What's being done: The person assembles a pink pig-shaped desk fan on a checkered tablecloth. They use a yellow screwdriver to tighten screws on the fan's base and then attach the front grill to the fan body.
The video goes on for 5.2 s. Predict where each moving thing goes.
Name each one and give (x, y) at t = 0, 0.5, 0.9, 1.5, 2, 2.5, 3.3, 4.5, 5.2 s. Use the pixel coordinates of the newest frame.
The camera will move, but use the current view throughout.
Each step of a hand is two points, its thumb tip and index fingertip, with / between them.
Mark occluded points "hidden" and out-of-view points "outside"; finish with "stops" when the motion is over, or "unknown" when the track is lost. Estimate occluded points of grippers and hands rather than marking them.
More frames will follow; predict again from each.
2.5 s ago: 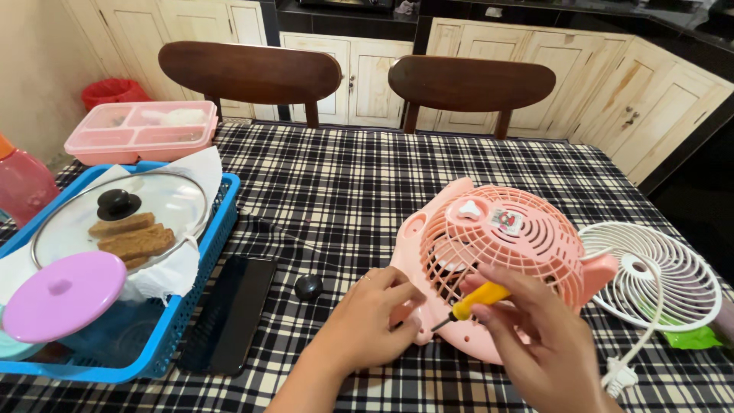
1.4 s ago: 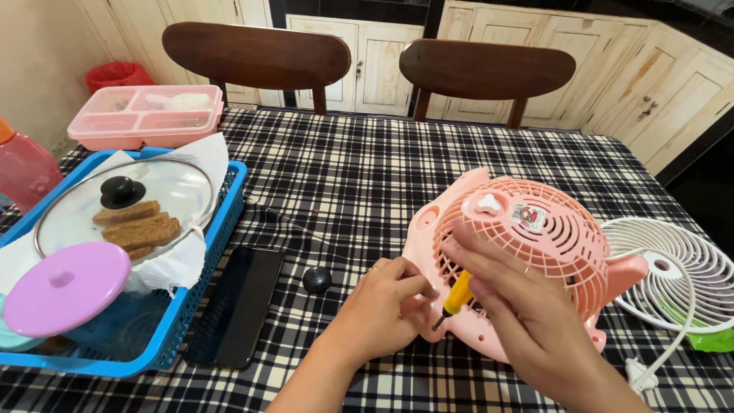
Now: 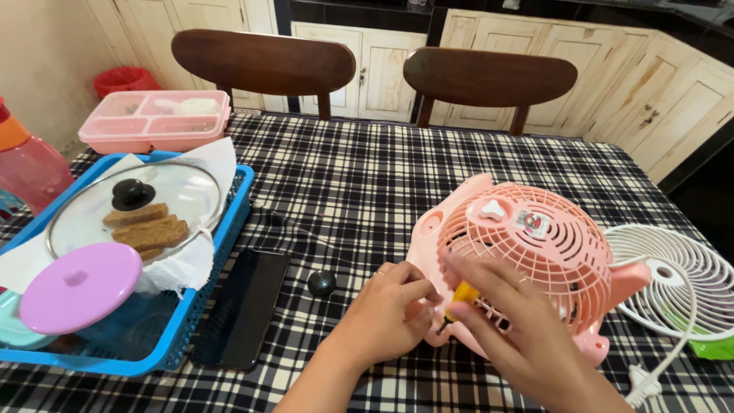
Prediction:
pink pig-shaped desk fan: (522, 264) (522, 264) (522, 264) (522, 264) (522, 264) (522, 264) (522, 264) (517, 273) (519, 280)
yellow screwdriver: (459, 303) (460, 315) (458, 311) (465, 309) (457, 306) (460, 303) (454, 319) (479, 283) (485, 364)
left hand: (429, 319)/(433, 303) (431, 318)/(438, 307) (430, 323)/(436, 307) (431, 319)/(436, 304) (431, 322)/(438, 303) (428, 320)/(436, 304) (423, 315)/(433, 304) (395, 296)/(405, 278) (434, 345)/(421, 270)
right hand: (467, 313)/(455, 267) (474, 317)/(450, 275) (461, 324)/(444, 280) (461, 324)/(453, 277) (457, 317)/(448, 270) (460, 309)/(450, 256) (459, 325)/(439, 284) (480, 292)/(492, 238) (495, 379)/(483, 329)

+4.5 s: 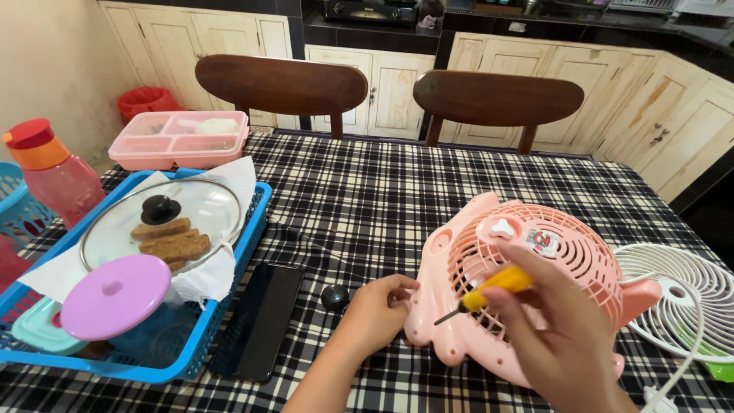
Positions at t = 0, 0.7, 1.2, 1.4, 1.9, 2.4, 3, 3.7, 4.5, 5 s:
yellow screwdriver: (486, 293) (493, 371) (530, 402) (592, 404) outside outside (609, 406) outside outside outside
left hand: (404, 306)/(414, 288) (443, 353)/(430, 281) (446, 350)/(446, 321) (457, 360)/(457, 339) (574, 412)/(583, 392) outside/(605, 405) outside/(582, 391) outside/(585, 393) outside/(593, 408) outside/(589, 408)
right hand: (488, 301)/(498, 250) (503, 387)/(491, 337) (545, 412)/(527, 382) (591, 397)/(587, 370) outside/(628, 389) outside/(614, 404) outside/(608, 376) outside/(620, 386) outside/(605, 389) outside/(610, 390)

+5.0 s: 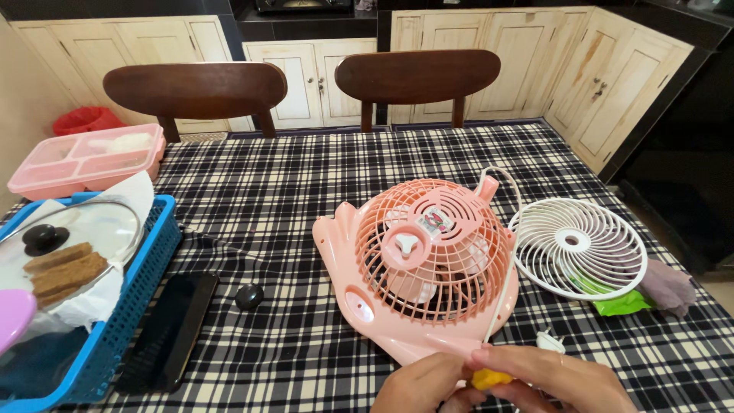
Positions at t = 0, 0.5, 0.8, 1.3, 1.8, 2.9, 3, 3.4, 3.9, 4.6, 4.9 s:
yellow screwdriver: (487, 379) (468, 354) (448, 353) (449, 352) (445, 362) (437, 354) (436, 354) (436, 357) (436, 369) (444, 364) (443, 361)
left hand: (475, 400)/(472, 373) (416, 402)/(416, 347) (415, 398)/(414, 355) (425, 381)/(419, 350) (445, 377)/(444, 344) (440, 367)/(432, 338) (432, 372)/(436, 347) (435, 372)/(431, 343) (436, 384)/(436, 355) (435, 389)/(439, 355) (426, 385)/(435, 354)
right hand: (506, 393)/(483, 354) (484, 362)/(481, 315) (457, 361)/(449, 315) (454, 364)/(443, 318) (456, 378)/(443, 345) (432, 374)/(421, 336) (450, 374)/(428, 330) (448, 376)/(424, 340) (444, 385)/(421, 347) (446, 376)/(436, 343) (447, 383)/(427, 334)

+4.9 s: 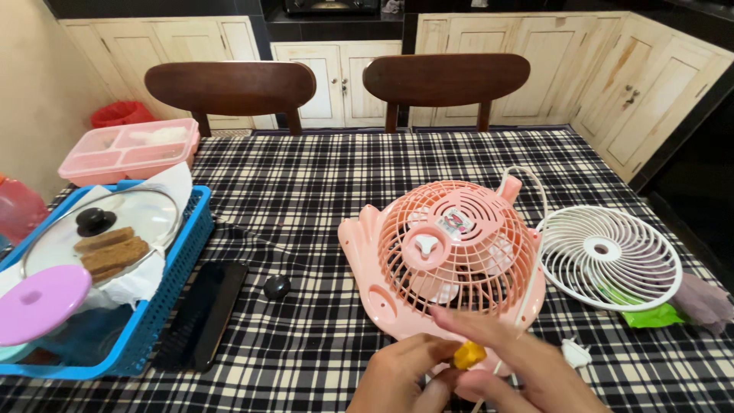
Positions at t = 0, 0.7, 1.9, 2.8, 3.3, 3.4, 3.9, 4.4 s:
pink pig-shaped desk fan: (448, 267) (448, 267) (448, 267) (448, 267) (447, 269) (448, 268) (451, 269) (413, 177)
yellow screwdriver: (467, 357) (451, 369) (456, 405) (490, 377) (244, 338) (244, 338) (195, 392) (195, 392)
left hand: (449, 379)/(460, 350) (448, 375)/(459, 350) (443, 384)/(460, 358) (468, 368)/(470, 352) (268, 346)/(242, 312) (270, 351)/(232, 300) (353, 229)/(351, 212) (300, 110)/(294, 130)
right hand: (472, 378)/(452, 329) (452, 373)/(446, 344) (456, 356)/(454, 321) (461, 354)/(462, 314) (447, 374)/(454, 344) (444, 389)/(455, 337) (497, 367)/(490, 328) (577, 134)/(548, 136)

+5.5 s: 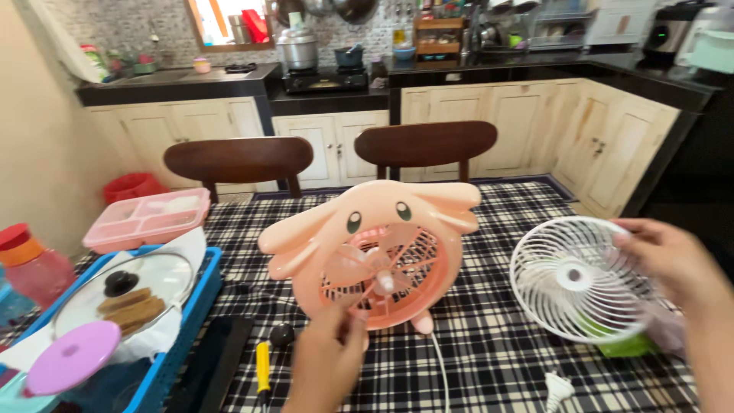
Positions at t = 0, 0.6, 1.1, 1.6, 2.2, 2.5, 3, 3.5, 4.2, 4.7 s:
round white fan grill: (579, 279) (390, 289) (376, 276) (372, 278) (379, 266) stops
round black fan knob: (281, 335) (281, 335) (281, 335) (281, 335) (281, 335) (276, 349) (389, 287) (383, 280) (390, 270) (390, 276)
left hand: (362, 319)/(357, 312) (329, 310)/(320, 300) (324, 299)/(315, 289) (359, 293)/(254, 270) (289, 340)/(257, 303) (288, 355)/(271, 351) (353, 281)/(330, 245) (350, 221)/(312, 224) stops
right hand: (618, 237)/(612, 225) (414, 287)/(418, 233) (398, 264)/(464, 196) (392, 288)/(454, 208) (426, 271)/(470, 213) (423, 309)/(427, 283) (390, 300)/(394, 277) (392, 296)/(386, 273) (392, 291)/(388, 267) (382, 292)/(396, 265)

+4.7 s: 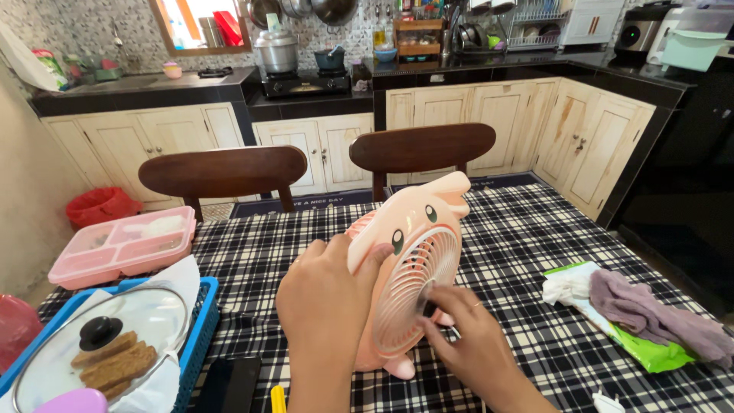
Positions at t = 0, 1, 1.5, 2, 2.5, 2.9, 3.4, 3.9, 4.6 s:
round black fan knob: (429, 303) (429, 293) (431, 295) (426, 293) stops
left hand: (385, 246)/(349, 252) (397, 277)/(350, 251) (397, 277)/(351, 251) (401, 279)/(350, 247) (401, 274)/(347, 250) (399, 272)/(345, 243) (396, 289)/(348, 253) (391, 286)/(348, 255) (391, 284)/(347, 252)
right hand: (420, 321)/(433, 290) (425, 303)/(437, 294) (428, 304)/(442, 283) (426, 310)/(430, 282) (425, 289)/(431, 289) (423, 306)/(434, 275) (425, 301)/(434, 278) (423, 304)/(436, 276) (427, 299)/(440, 280)

